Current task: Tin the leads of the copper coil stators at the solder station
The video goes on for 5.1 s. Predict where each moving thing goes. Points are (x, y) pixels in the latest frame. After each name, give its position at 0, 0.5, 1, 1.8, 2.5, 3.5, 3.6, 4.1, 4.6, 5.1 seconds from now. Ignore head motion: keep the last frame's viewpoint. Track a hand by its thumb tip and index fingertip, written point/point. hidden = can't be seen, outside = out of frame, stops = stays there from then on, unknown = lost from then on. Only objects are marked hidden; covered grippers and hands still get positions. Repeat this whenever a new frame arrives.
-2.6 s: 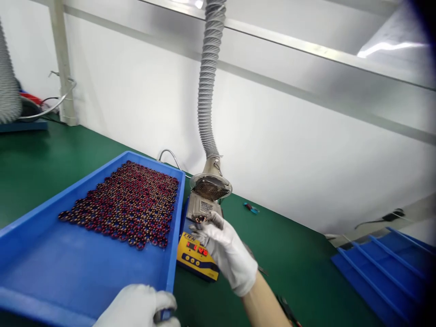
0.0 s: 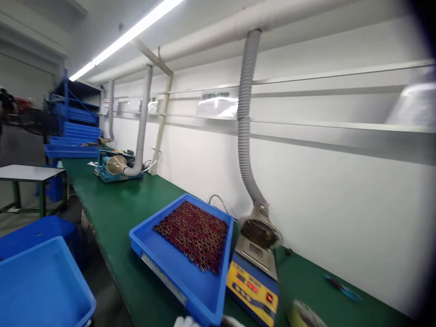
copper coil stator: hidden hidden (255, 268) (280, 272) (276, 271) (273, 265) (273, 267) (271, 265) (268, 264) (266, 262)
shiny metal ring: hidden hidden (233, 304) (255, 289) (275, 275) (277, 276) (278, 277) (274, 273) (270, 269) (267, 266)

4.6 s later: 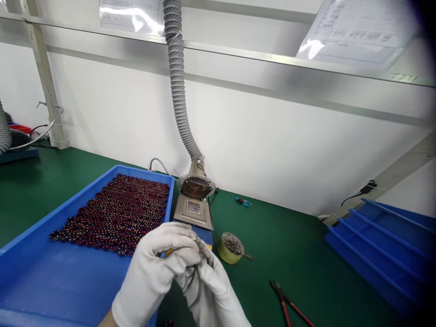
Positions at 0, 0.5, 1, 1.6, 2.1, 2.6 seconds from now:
copper coil stator: (204, 253) (201, 251) (197, 257) (198, 263) (199, 256) (203, 262)
shiny metal ring: (206, 262) (202, 258) (197, 265) hidden hidden hidden
left hand: (190, 254)/(200, 257) (193, 265)/(210, 242) (178, 248)/(181, 237) (187, 264)/(195, 251) (199, 257)/(199, 226) (195, 252)/(195, 237)
right hand: (196, 258)/(195, 244) (214, 257)/(205, 248) (208, 265)/(194, 244) (199, 249)/(190, 244) (197, 267)/(206, 272) (194, 263)/(204, 274)

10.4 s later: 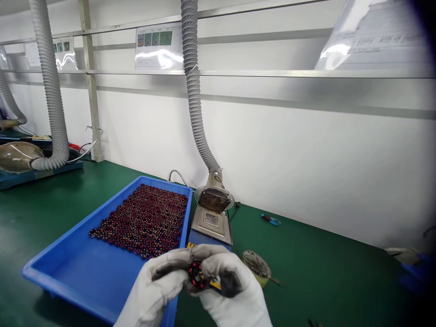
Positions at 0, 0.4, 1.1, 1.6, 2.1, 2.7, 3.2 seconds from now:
copper coil stator: (197, 275) (194, 280) (194, 280) (189, 278) (189, 274) (195, 268) (190, 273)
left hand: (189, 270)/(190, 255) (196, 269)/(198, 253) (194, 266)/(199, 253) (193, 262)/(193, 251) (186, 258)/(186, 249) (192, 260)/(183, 239) (187, 255)/(181, 246)
right hand: (191, 281)/(205, 277) (192, 280)/(198, 285) (200, 280)/(203, 278) (187, 278)/(191, 285) (184, 278)/(192, 278) (189, 282)/(201, 265) (187, 276)/(195, 268)

